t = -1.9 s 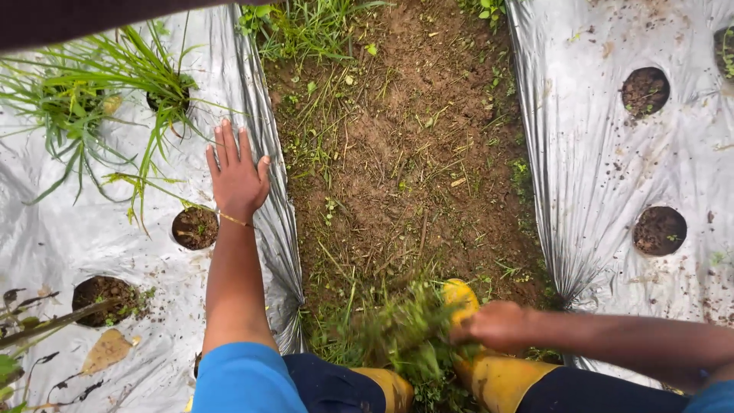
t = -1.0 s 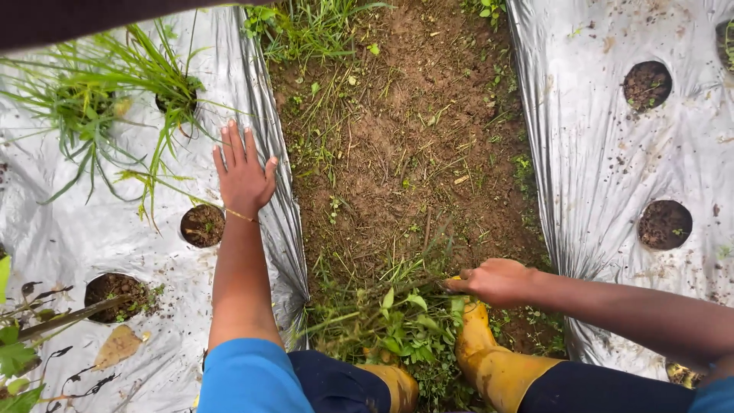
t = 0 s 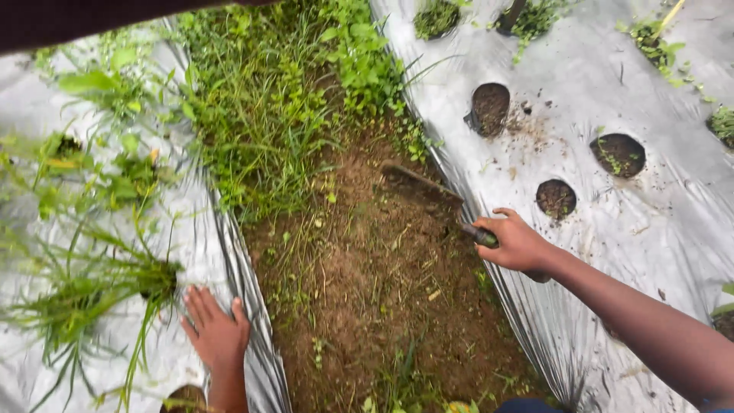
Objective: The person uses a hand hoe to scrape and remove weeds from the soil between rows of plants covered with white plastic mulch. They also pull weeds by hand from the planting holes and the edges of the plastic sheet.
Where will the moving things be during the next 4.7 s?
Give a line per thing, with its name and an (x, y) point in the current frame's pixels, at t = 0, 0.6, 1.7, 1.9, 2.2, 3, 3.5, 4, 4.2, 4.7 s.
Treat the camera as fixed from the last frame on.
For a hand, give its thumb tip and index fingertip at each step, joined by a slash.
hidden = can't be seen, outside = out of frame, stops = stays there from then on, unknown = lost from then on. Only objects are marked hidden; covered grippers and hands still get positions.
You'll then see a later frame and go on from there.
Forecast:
hand hoe with flat metal blade: (436, 196) (449, 176) (447, 173) (449, 176) (446, 181) (391, 116) (367, 136) (324, 145) (332, 135) (332, 135)
left hand: (235, 299)/(198, 287) (249, 296)/(199, 283) (239, 266)/(204, 267) (244, 236)/(219, 247) (254, 280)/(241, 257) (238, 286)/(238, 271) (240, 286)/(236, 264) (232, 282)/(224, 254) (237, 289)/(222, 267) (230, 281)/(206, 266)
right hand: (476, 245)/(471, 237) (477, 222)/(473, 205) (479, 216)/(473, 204) (480, 221)/(479, 206) (477, 223)/(475, 210) (436, 131)/(438, 131) (379, 146)/(392, 154) (342, 164)/(342, 174) (347, 153)/(349, 163) (350, 152)/(350, 163)

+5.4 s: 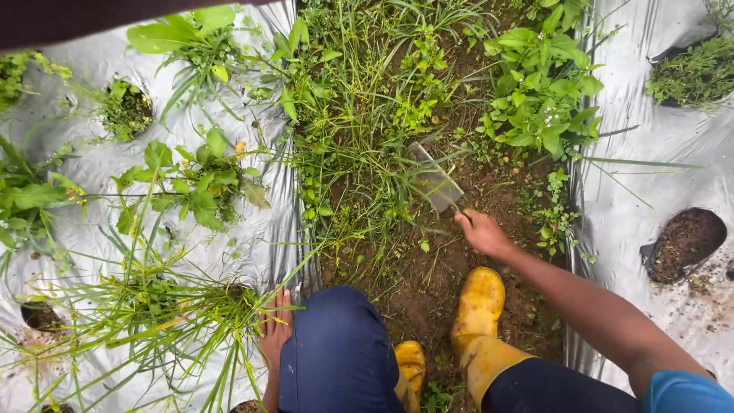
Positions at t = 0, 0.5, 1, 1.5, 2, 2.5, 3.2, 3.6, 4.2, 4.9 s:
hand hoe with flat metal blade: (440, 187) (444, 164) (429, 194) (434, 167) (424, 178) (414, 186) stops
clump of long grass weeds: (384, 184) (384, 184) (384, 184) (384, 184) (384, 184) (384, 184) (377, 197) stops
left hand: (292, 311)/(287, 292) (282, 308)/(288, 291) (277, 304)/(285, 286) (280, 305)/(290, 287) (283, 318)/(287, 299) (280, 313)/(285, 294) (279, 310)/(284, 291) (280, 312)/(284, 295) (283, 318)/(286, 300) (286, 327)/(290, 309)
right hand: (460, 217)/(458, 229) (459, 201)/(454, 206) (443, 221)/(447, 224) (447, 196)/(444, 218) (431, 214)/(431, 231) (427, 214)/(434, 215) (430, 215)/(436, 216) (432, 219)/(438, 216) (428, 216)/(437, 224) (429, 218)/(435, 224)

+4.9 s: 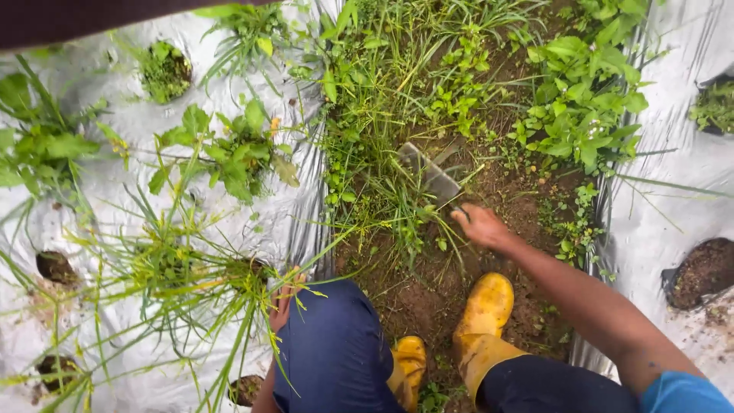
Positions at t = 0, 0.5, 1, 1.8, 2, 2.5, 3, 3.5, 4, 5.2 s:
hand hoe with flat metal blade: (437, 181) (448, 164) (442, 185) (434, 178) (420, 192) (427, 188) (435, 150) (429, 148) (413, 214) (464, 209)
clump of long grass weeds: (399, 195) (405, 186) (406, 193) (404, 197) (403, 196) (408, 200) (409, 198) (410, 198) (402, 220) (412, 233)
left hand: (296, 311)/(302, 293) (295, 291)/(301, 274) (301, 300)/(306, 286) (313, 301)/(304, 277) (316, 299)/(306, 277) (321, 300)/(308, 278) stops
right hand: (454, 218)/(457, 225) (451, 198)/(456, 215) (455, 215)/(467, 220) (455, 203)/(463, 198) (444, 218)/(450, 226) (453, 213)/(459, 209) (452, 181)/(460, 212) (439, 184)/(449, 206) (439, 236)/(445, 240) (490, 241)/(499, 239)

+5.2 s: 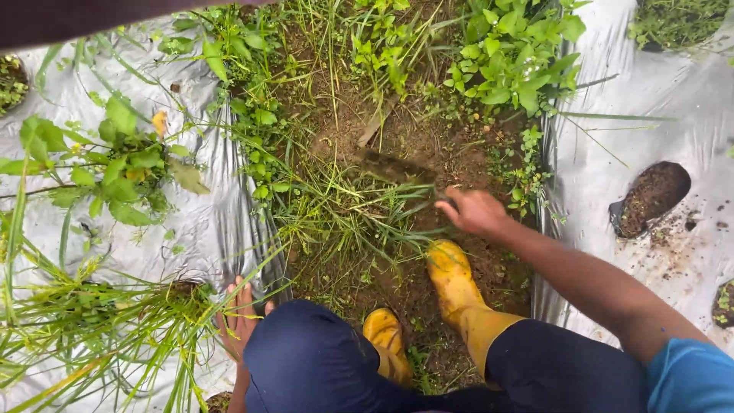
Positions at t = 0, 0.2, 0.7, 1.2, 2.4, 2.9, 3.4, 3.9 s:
hand hoe with flat metal blade: (408, 173) (416, 141) (393, 188) (388, 167) (383, 162) (392, 138) (357, 96) (354, 100)
right hand: (439, 204)/(448, 198) (435, 182)/(438, 190) (425, 217)/(431, 224) (417, 201)/(423, 197) (414, 203)/(423, 208) (412, 176)/(420, 183) (380, 134)/(388, 148) (379, 138)/(388, 154)

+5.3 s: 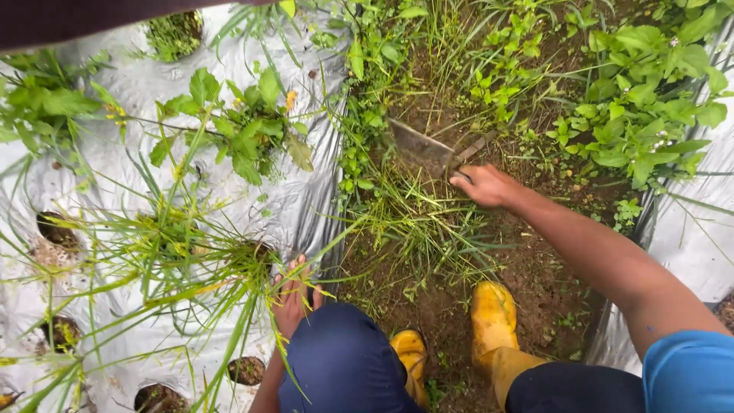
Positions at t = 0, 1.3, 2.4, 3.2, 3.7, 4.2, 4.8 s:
hand hoe with flat metal blade: (425, 153) (452, 156) (433, 178) (430, 197) (445, 170) (423, 205) (437, 225)
clump of long grass weeds: (422, 224) (422, 258) (422, 258) (419, 260) (420, 263) (417, 266) (422, 273)
left hand: (319, 286)/(308, 264) (320, 283)/(307, 265) (320, 289)/(307, 275) (322, 288)/(318, 276) stops
right hand: (453, 182)/(464, 192) (464, 201)/(470, 216) (463, 214)/(461, 220) (466, 226)/(473, 234) (468, 207)/(481, 229) (454, 227)/(465, 228) (475, 245)/(486, 248)

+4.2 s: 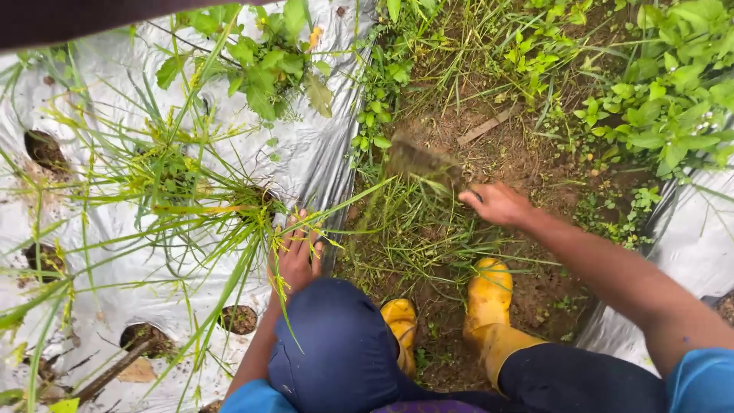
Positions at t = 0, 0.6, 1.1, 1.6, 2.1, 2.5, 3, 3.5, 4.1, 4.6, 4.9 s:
hand hoe with flat metal blade: (432, 170) (443, 193) (469, 173) (444, 179) (447, 212) (444, 224) (498, 168) (475, 181) (477, 178) (453, 191) (462, 151)
left hand: (320, 242)/(319, 229) (320, 241)/(318, 225) (319, 245)/(317, 232) (342, 235)/(343, 219) (410, 235)/(416, 211) (397, 241)/(400, 223) (341, 236)/(341, 220) (330, 226)/(329, 214) (329, 230)/(328, 217) stops
right hand: (462, 195)/(471, 199) (479, 216)/(490, 221) (497, 209)/(505, 215) (485, 206)/(499, 223) (492, 233)/(504, 247) (495, 233)/(508, 248) (512, 213)/(519, 226) (500, 220)/(506, 218) (504, 213)/(506, 224) (479, 219)/(489, 236) (475, 193)/(483, 206)

